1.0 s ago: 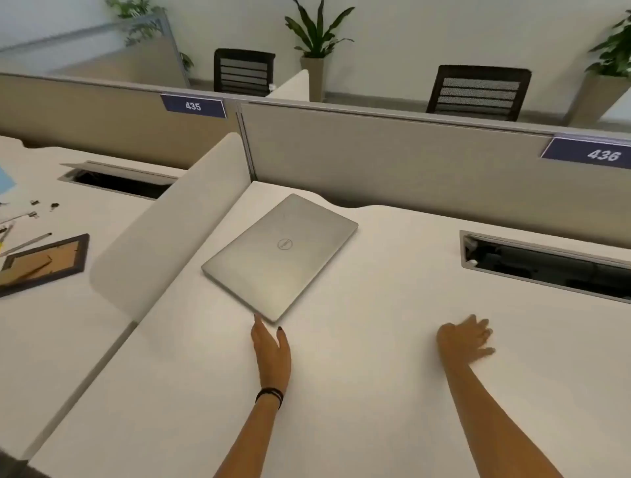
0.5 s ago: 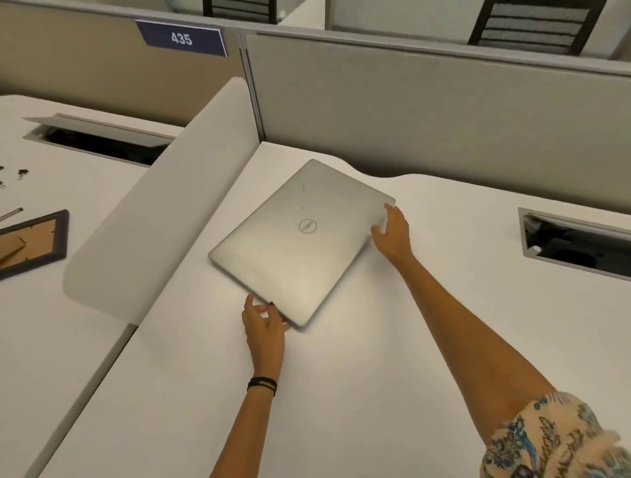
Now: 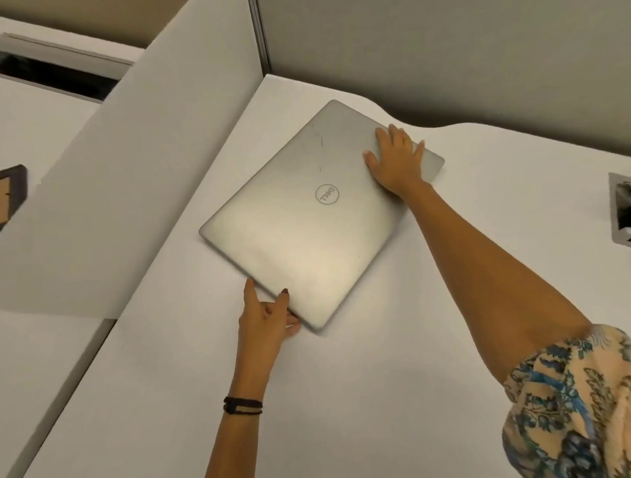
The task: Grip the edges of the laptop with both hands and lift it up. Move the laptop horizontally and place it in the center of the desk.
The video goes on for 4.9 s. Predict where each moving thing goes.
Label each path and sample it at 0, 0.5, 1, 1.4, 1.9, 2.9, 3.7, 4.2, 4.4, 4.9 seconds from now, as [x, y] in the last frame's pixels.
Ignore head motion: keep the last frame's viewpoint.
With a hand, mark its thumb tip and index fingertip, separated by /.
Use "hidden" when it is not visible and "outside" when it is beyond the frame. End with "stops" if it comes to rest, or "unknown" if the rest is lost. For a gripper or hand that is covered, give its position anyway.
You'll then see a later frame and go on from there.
silver Dell laptop: [324, 199] [326, 197] [326, 211] [355, 239] [455, 320] outside outside outside outside outside
left hand: [285, 289]/[257, 267] [290, 289]/[267, 273] [281, 287]/[264, 280] [274, 295]/[265, 288] [344, 338]/[335, 326] outside outside outside outside outside
right hand: [369, 152]/[382, 130] [377, 118]/[392, 120] [400, 129]/[407, 144] [460, 170]/[456, 197] [616, 290]/[583, 316] outside outside outside outside outside

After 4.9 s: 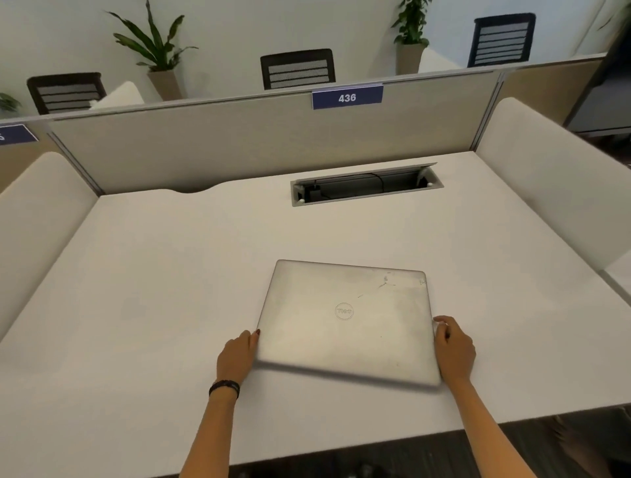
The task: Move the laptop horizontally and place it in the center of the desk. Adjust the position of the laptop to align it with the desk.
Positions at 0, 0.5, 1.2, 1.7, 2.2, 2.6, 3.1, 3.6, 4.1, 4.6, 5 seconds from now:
silver Dell laptop: [345, 315] [345, 315] [345, 315] [345, 315] [346, 316] [346, 316] [328, 305] [315, 292] stops
left hand: [256, 333]/[249, 351] [244, 347]/[244, 366] [253, 329]/[248, 345] [272, 312]/[261, 314] [284, 305]/[267, 305] [280, 298]/[266, 307] [259, 299]/[247, 304] [250, 292]/[242, 302] [250, 287]/[240, 293] [250, 287]/[238, 295] [249, 293]/[230, 300]
right hand: [446, 327]/[435, 322] [443, 326]/[439, 317] [443, 333]/[435, 345] [437, 323]/[433, 335] [438, 319]/[432, 328] [429, 318]/[430, 328] [403, 296]/[403, 303] [387, 279]/[392, 286] [385, 271]/[395, 279] [386, 271]/[387, 282] [388, 276]/[387, 286]

